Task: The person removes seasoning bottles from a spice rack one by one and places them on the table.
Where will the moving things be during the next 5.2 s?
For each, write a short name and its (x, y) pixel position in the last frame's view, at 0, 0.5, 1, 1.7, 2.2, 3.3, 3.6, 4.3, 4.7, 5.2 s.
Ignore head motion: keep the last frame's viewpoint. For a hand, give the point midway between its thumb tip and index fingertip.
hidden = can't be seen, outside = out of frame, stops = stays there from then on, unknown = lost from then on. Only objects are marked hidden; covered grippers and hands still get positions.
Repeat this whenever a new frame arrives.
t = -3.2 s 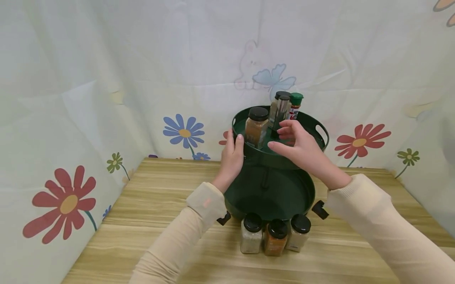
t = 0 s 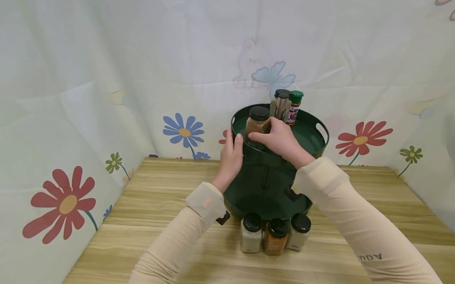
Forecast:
black-lidded jar of brown spice: (257, 126) (261, 124) (265, 122) (270, 120) (275, 122) (294, 130) (296, 139) (307, 155) (316, 163) (322, 171)
right hand: (259, 131) (263, 129) (266, 122) (271, 119) (275, 120) (293, 126) (294, 135) (305, 153) (313, 160) (319, 169)

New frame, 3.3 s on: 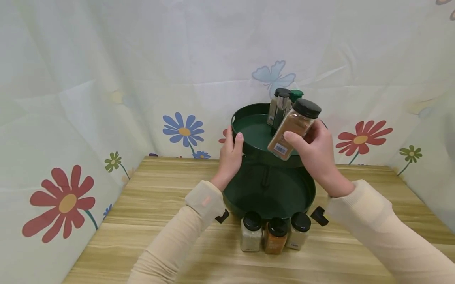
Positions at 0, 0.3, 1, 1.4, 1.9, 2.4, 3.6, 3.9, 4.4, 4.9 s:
black-lidded jar of brown spice: (294, 129) (295, 139) (307, 154) (315, 162) (321, 170) (328, 179) (329, 195) (328, 199) (324, 207) (322, 212)
right hand: (292, 126) (293, 134) (305, 152) (312, 159) (318, 168) (325, 176) (326, 190) (325, 197) (322, 206) (320, 210)

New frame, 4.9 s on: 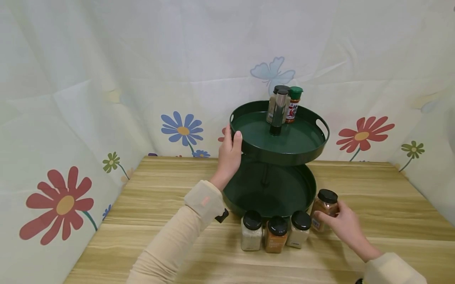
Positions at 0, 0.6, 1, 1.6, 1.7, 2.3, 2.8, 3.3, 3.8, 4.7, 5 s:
black-lidded jar of brown spice: (323, 210) (322, 213) (323, 214) (323, 217) (323, 218) (323, 221) stops
right hand: (321, 208) (321, 211) (321, 212) (322, 216) (322, 216) (321, 218) (323, 218) (326, 221) stops

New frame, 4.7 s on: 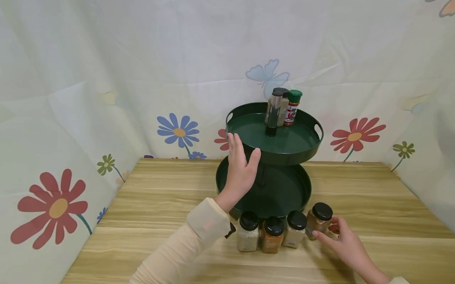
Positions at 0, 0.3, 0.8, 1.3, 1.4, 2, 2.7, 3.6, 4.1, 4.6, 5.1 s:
left hand: (249, 141) (245, 137) (239, 133) (235, 131) (238, 132) (277, 157) (266, 153) (249, 141) (244, 133) (259, 138) (277, 155)

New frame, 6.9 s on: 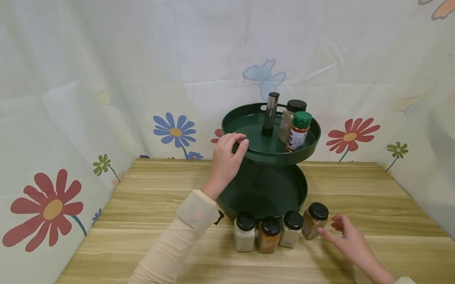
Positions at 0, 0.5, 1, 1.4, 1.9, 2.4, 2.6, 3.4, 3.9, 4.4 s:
left hand: (250, 140) (249, 137) (242, 130) (237, 131) unknown
right hand: (326, 221) (325, 221) (331, 211) (336, 188) (330, 158) (316, 143) (312, 139) (297, 137) stops

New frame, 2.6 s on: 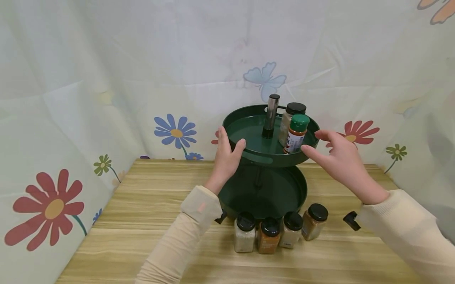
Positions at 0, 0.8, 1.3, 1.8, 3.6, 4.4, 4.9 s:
green-capped red seasoning bottle: (296, 134) (296, 134) (298, 133) (298, 133) (314, 123) (331, 127) (342, 140)
right hand: (311, 141) (296, 139) (296, 138) (297, 138) (309, 122) (325, 126) (336, 139)

